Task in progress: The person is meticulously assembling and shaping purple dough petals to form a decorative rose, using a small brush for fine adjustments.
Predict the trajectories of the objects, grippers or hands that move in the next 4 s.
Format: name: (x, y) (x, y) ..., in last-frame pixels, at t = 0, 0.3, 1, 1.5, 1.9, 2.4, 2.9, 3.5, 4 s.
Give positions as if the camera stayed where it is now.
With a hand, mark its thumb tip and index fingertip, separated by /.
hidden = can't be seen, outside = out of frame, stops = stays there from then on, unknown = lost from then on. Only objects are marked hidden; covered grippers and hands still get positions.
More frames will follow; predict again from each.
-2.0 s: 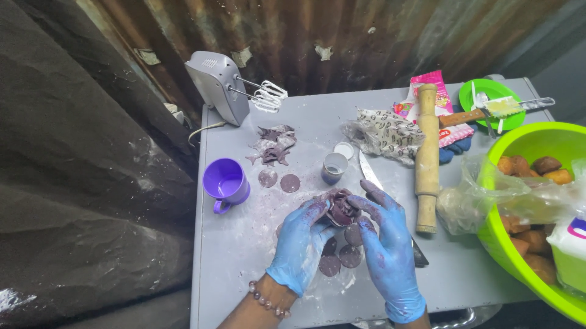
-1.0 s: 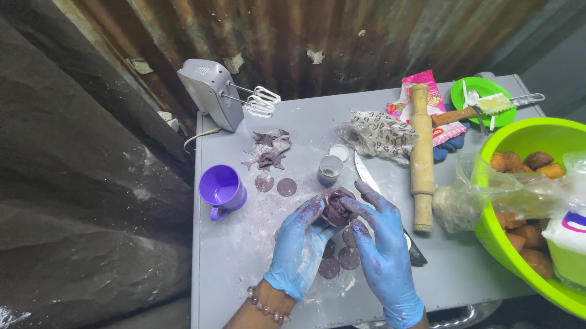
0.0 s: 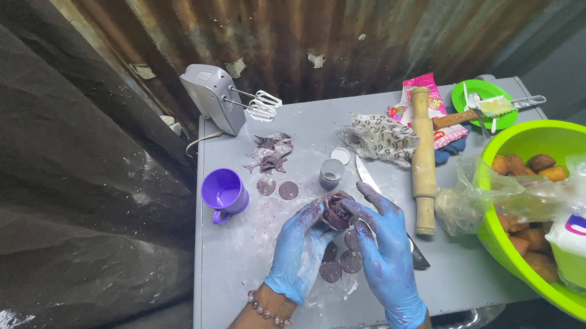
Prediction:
left hand: (321, 204)/(333, 194) (321, 201)/(335, 191) (324, 215)/(336, 206) (326, 216)/(336, 202) (328, 217)/(336, 200) (323, 214)/(329, 207) (321, 208)/(332, 194) (325, 209)/(329, 204) (319, 200)/(341, 193)
right hand: (360, 225)/(345, 203) (356, 225)/(348, 203) (344, 225)/(347, 208) (343, 224)/(347, 211) (343, 221)/(348, 209) (347, 220)/(348, 210) (344, 222)/(346, 213) (344, 220)/(347, 213) (346, 230)/(353, 210)

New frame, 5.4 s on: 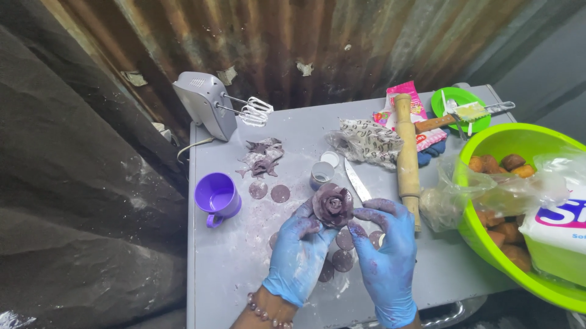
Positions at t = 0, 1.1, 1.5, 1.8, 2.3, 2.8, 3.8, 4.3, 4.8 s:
purple dough rose: (333, 205) (341, 200) (347, 199) (350, 200) (355, 200) (357, 198) (351, 196) (358, 200) (353, 201)
left hand: (321, 227)/(330, 187) (338, 217)/(337, 183) (343, 213)/(341, 183) (350, 213)/(339, 184) (355, 212)/(344, 182) (353, 218)/(347, 182) (352, 211)/(342, 177) (359, 212)/(348, 179) (351, 211)/(345, 182)
right hand: (353, 223)/(357, 214) (361, 220)/(359, 211) (366, 222)/(364, 212) (367, 223)/(366, 213) (363, 217)/(372, 210) (361, 217)/(375, 201) (387, 217)/(385, 208) (376, 211)/(389, 197) (376, 222)/(364, 204)

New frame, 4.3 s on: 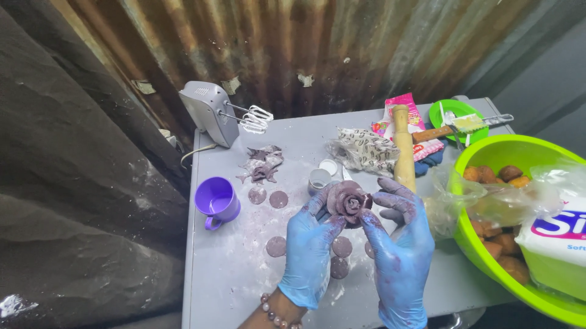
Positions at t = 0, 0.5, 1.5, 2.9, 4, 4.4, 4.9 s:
purple dough rose: (348, 203) (343, 204) (341, 207) (334, 207) (333, 212) stops
left hand: (349, 214)/(340, 183) (341, 214)/(337, 186) (330, 214)/(342, 189) (338, 207)/(341, 196) (335, 212)/(343, 200) (337, 210)/(342, 197) (337, 205)/(342, 197)
right hand: (364, 213)/(377, 200) (364, 224)/(353, 206) (368, 223)/(351, 202) (370, 220)/(358, 204) (350, 211)/(347, 206) stops

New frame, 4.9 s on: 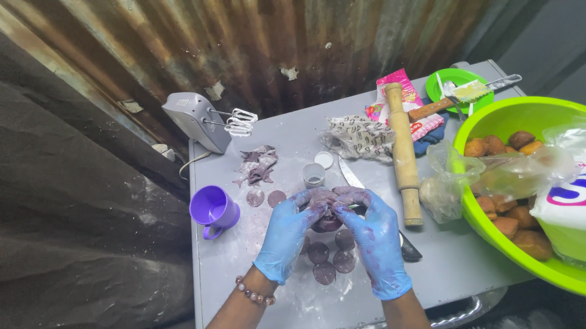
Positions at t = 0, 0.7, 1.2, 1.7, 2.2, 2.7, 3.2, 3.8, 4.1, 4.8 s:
purple dough rose: (323, 208) (290, 186) (291, 179) (323, 195) (332, 204) (335, 205) (336, 198) (332, 192) (333, 195) (333, 199)
left hand: (327, 201)/(333, 191) (267, 178)/(289, 174) (266, 171)/(289, 167) (299, 191)/(320, 182) (313, 201)/(327, 189) (330, 205)/(332, 191) (332, 198)/(332, 184) (326, 194)/(326, 180) (321, 193)/(326, 178) (326, 199)/(329, 182)
right hand: (335, 206)/(336, 203) (373, 212)/(371, 199) (373, 231)/(364, 227) (362, 232)/(357, 209) (353, 243)/(349, 216) (371, 238)/(374, 208) (371, 234)/(375, 203) (363, 231)/(362, 202) (369, 230)/(371, 202) (366, 223)/(372, 188)

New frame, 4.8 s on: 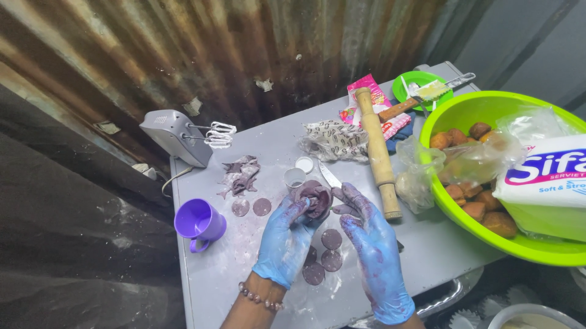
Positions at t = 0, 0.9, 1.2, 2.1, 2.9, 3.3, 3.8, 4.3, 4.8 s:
purple dough rose: (312, 200) (267, 197) (269, 200) (276, 143) (274, 152) (280, 139) stops
left hand: (306, 201)/(307, 185) (247, 193)/(262, 181) (250, 197)/(260, 185) (260, 133)/(269, 127) (261, 144)/(267, 138) (275, 122)/(283, 130) (274, 120)/(268, 120) (271, 164)/(274, 150) (244, 262)/(247, 252)
right hand: (343, 218)/(347, 185) (351, 213)/(352, 191) (335, 227)/(346, 193) (333, 186)/(339, 170) (323, 76)/(320, 75) (321, 143)/(317, 135) (341, 191)/(333, 184) (353, 223)/(346, 226) (347, 247)/(341, 232)

